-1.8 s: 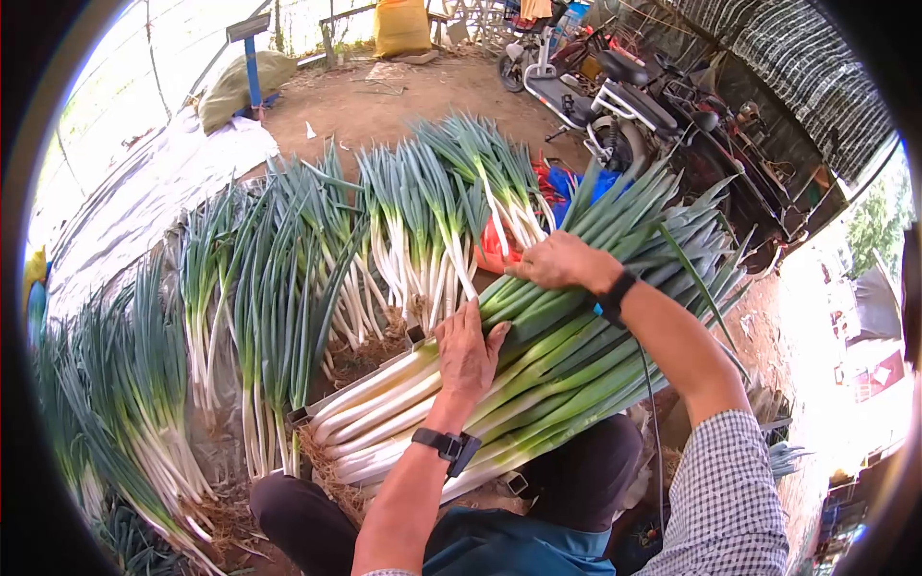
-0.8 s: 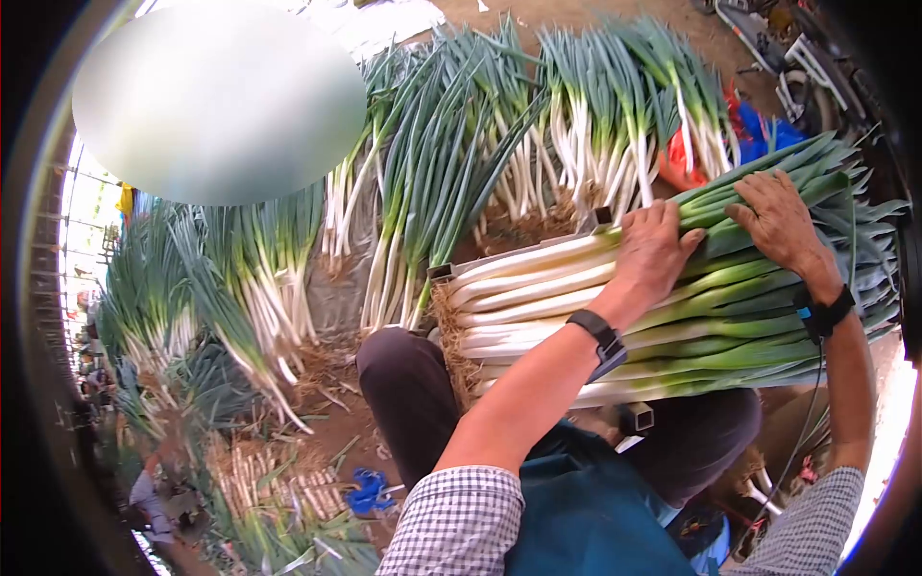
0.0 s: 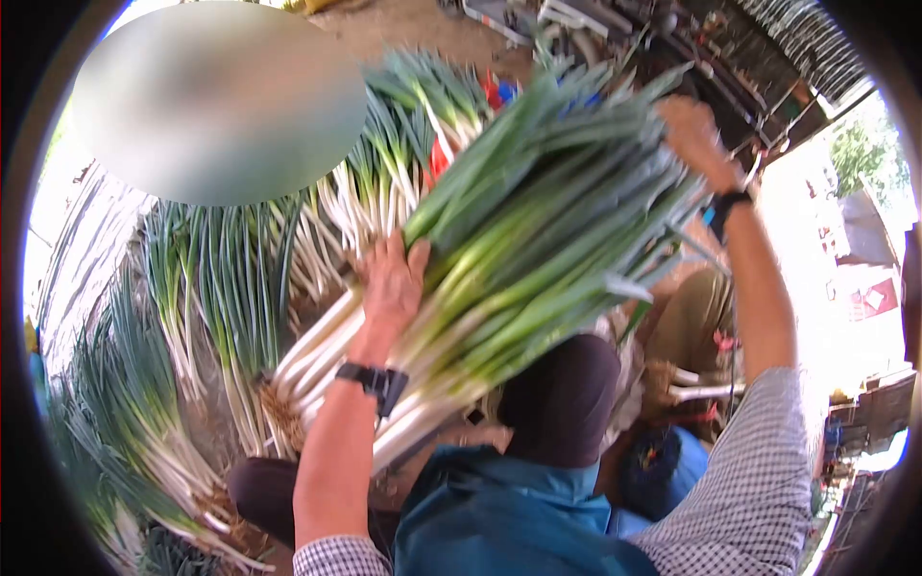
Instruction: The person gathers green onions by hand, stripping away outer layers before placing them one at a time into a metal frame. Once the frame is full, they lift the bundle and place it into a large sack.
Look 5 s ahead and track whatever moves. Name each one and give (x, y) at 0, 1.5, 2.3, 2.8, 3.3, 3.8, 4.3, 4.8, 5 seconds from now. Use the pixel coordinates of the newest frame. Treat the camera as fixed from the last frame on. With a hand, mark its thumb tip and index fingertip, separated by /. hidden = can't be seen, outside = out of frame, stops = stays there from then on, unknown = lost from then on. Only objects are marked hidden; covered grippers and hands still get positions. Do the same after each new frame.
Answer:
long green onion: (284, 342) (284, 342) (284, 342) (285, 351) (287, 361) (290, 373) (281, 368) (210, 356) (257, 359)
left hand: (422, 248)/(395, 234) (384, 391)/(337, 376) (263, 530)/(268, 528) (286, 481)/(286, 481) unknown
right hand: (665, 139)/(660, 108) (591, 184)/(590, 167) (658, 364)/(628, 330) (467, 374)/(433, 367) unknown

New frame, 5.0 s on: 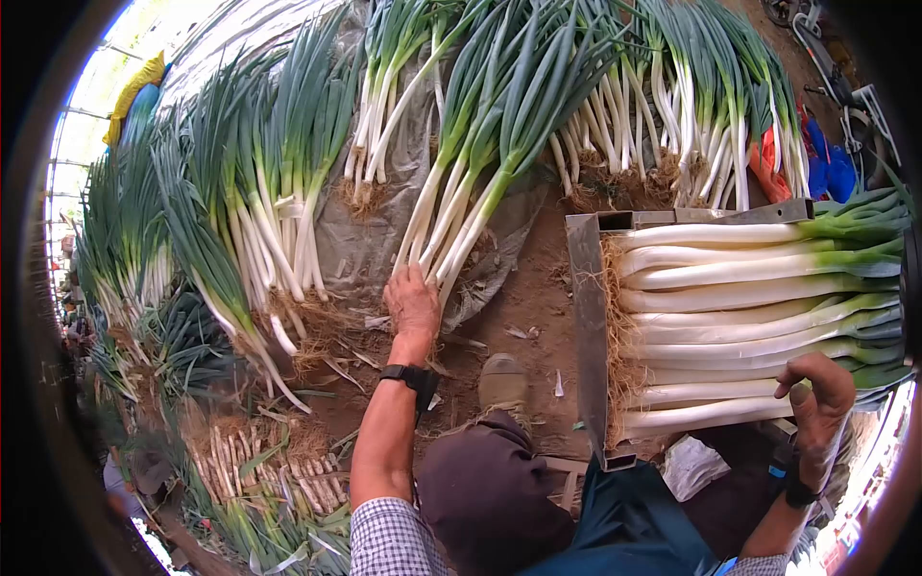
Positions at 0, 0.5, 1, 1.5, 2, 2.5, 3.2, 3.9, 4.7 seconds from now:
long green onion: (439, 166) (439, 166) (438, 173) (441, 150) (437, 137) hidden hidden hidden hidden
pair of green onions: (790, 525) (790, 525) (790, 525) (790, 525) (790, 525) (790, 525) (790, 525) (784, 543) (807, 549)
left hand: (433, 285)/(419, 268) (407, 266)/(394, 260) (417, 275)/(413, 272) (410, 247)/(402, 249) (404, 263)/(401, 264) (549, 251)/(539, 201) (747, 514)/(754, 476) (732, 537)/(731, 507) (821, 534)/(814, 528)
right hand: (793, 392)/(792, 368) (763, 377)/(768, 358) (758, 379)/(769, 359) (755, 389)/(768, 363) (773, 419)/(788, 394) (841, 514)/(845, 510) (773, 523)/(767, 520) (778, 535)/(777, 528) (812, 541)/(816, 530)

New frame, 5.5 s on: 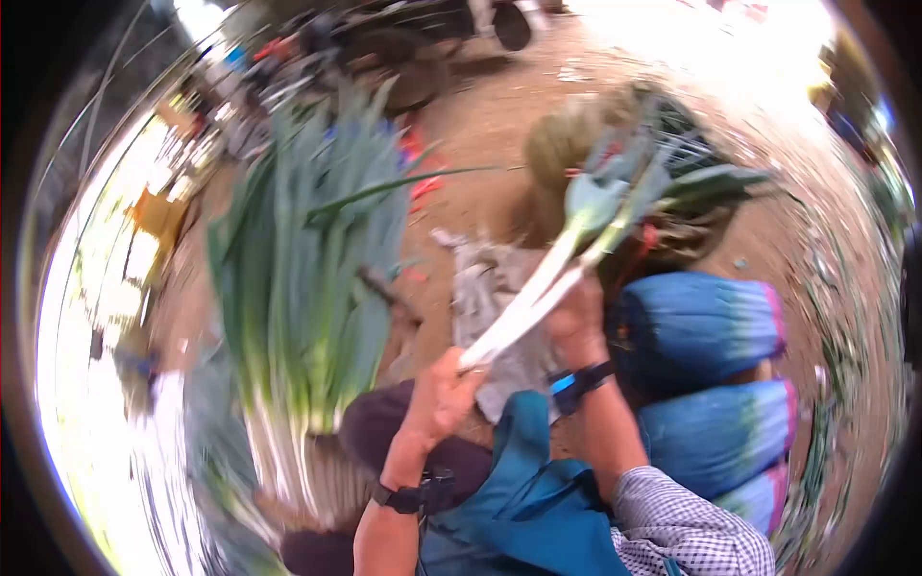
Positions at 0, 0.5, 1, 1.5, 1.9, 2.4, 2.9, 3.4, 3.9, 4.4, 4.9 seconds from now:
pair of green onions: (583, 245) (531, 248) (268, 370) (296, 379) (295, 385) (296, 391) (312, 412) (313, 410) (293, 398) (295, 389) (298, 386)
left hand: (489, 372)/(480, 368) (422, 487)/(409, 473) (280, 518)/(282, 509) (296, 518)/(288, 506) (297, 512)/(292, 498) (313, 513)/(304, 508) (312, 516)/(310, 510) (319, 519)/(317, 514) (285, 479)/(279, 476) (298, 470)/(290, 463) (298, 474)/(289, 468)
right hand: (576, 265)/(552, 257) (579, 149)/(521, 129) (258, 306)/(263, 298) (285, 342)/(297, 333) (264, 322)/(276, 316) (233, 342)/(242, 344) (292, 399)/(284, 393) (302, 398)/(295, 398) (287, 396)/(283, 396) (260, 375)/(253, 373) (274, 396)/(263, 393)

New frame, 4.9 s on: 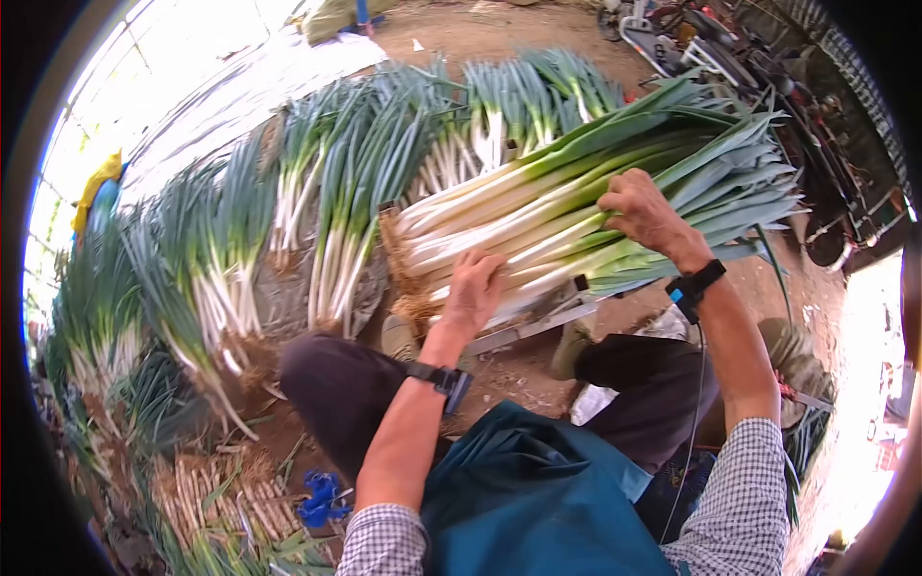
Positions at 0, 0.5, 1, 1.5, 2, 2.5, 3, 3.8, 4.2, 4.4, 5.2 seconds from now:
pair of green onions: (583, 230) (581, 245) (591, 244) (588, 249) (578, 256) (581, 254) (605, 254) (605, 254) (605, 254) (605, 254) hidden
left hand: (499, 275)/(504, 261) (504, 267)/(494, 274) (489, 268)/(481, 282) (485, 273)/(475, 286) (471, 308)/(468, 290) (477, 310)/(473, 291) (473, 313)/(469, 293) (472, 311)/(463, 292) (470, 312)/(464, 292) (470, 314)/(463, 291) (682, 253)/(693, 192)
right hand: (610, 225)/(609, 211) (609, 238)/(615, 231) (614, 234)/(613, 222) (620, 231)/(620, 219) (620, 233)/(622, 223) (620, 237)/(618, 224) (689, 193)/(697, 200) (747, 240)/(741, 244) (749, 235)/(742, 237) (758, 230)/(750, 227) (741, 215)/(731, 209)

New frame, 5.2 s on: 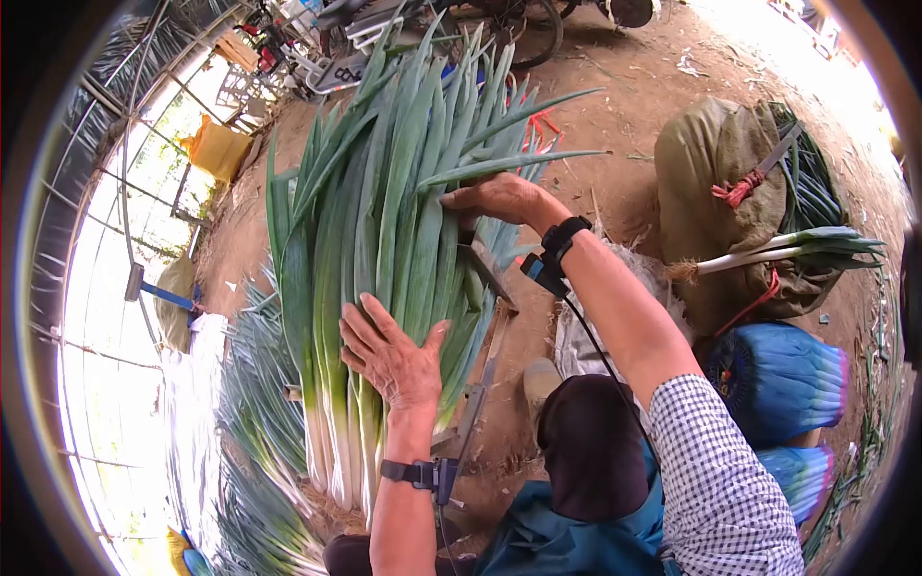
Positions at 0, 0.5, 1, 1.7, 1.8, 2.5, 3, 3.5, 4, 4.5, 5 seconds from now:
long green onion: (789, 248) (789, 248) (789, 248) (789, 248) (788, 244) (799, 342) (805, 359) outside (240, 514) (292, 449) (248, 471)
long green onion: (789, 255) (789, 255) (789, 255) (789, 255) (790, 253) (803, 362) (800, 376) (698, 382) (301, 475) (331, 446) (337, 447)
left hand: (442, 324)/(363, 295) (440, 320)/(371, 290) (440, 319)/(367, 288) (436, 327)/(373, 288) (437, 326)/(372, 287) (639, 392)/(626, 355) (615, 462)/(609, 454) outside/(323, 563) (335, 554)/(327, 540) (344, 528)/(338, 512) (340, 526)/(331, 510)
right hand: (445, 202)/(442, 199) (508, 261)/(506, 269) (458, 298)/(463, 299) (716, 262)/(714, 269) (720, 248)/(717, 257) (666, 346)/(647, 342) (784, 339)/(773, 312) (887, 202)/(697, 63) (277, 400)/(277, 397) (346, 388)/(335, 375) (273, 398)/(270, 403)

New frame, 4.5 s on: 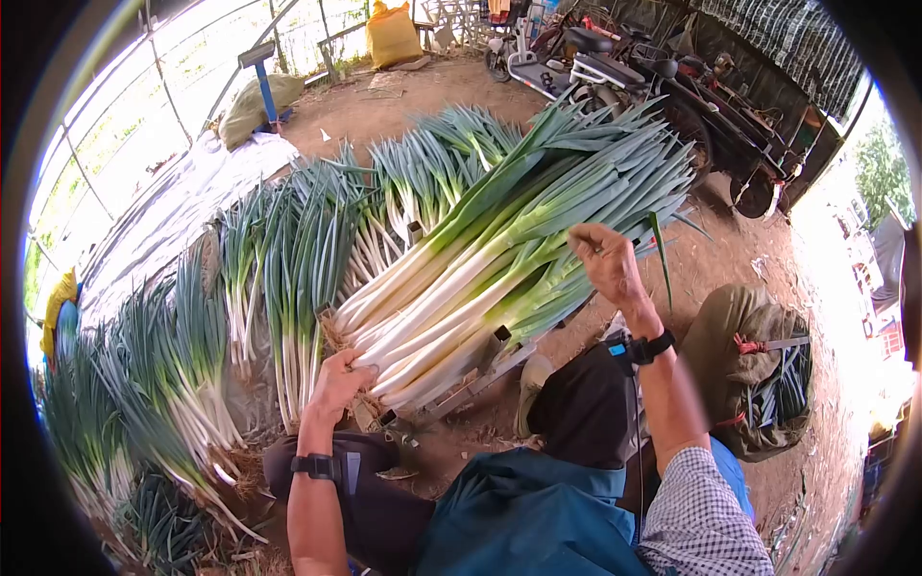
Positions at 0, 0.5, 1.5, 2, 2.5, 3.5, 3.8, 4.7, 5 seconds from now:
long green onion: (497, 248) (478, 222) (668, 200) (658, 228) (680, 243) (601, 229) (597, 235) (585, 223) (640, 217)
long green onion: (519, 274) (506, 281) (498, 268) (487, 278) (504, 258) (517, 249) stops
left hand: (375, 371)/(370, 356) (370, 367)/(363, 350) (432, 314)/(426, 300) (467, 300)/(459, 278) (484, 276)/(476, 263) (519, 291)/(509, 271) (529, 288)/(510, 251) (531, 303)/(506, 251) (524, 292)/(497, 247)
right hand: (571, 247)/(567, 234) (499, 208)/(490, 208) (687, 218)/(684, 190) (677, 248)/(676, 220) (698, 269)/(698, 240) (591, 259)/(590, 241) (587, 262)/(587, 238) (570, 250)/(568, 227) (639, 242)/(635, 225)

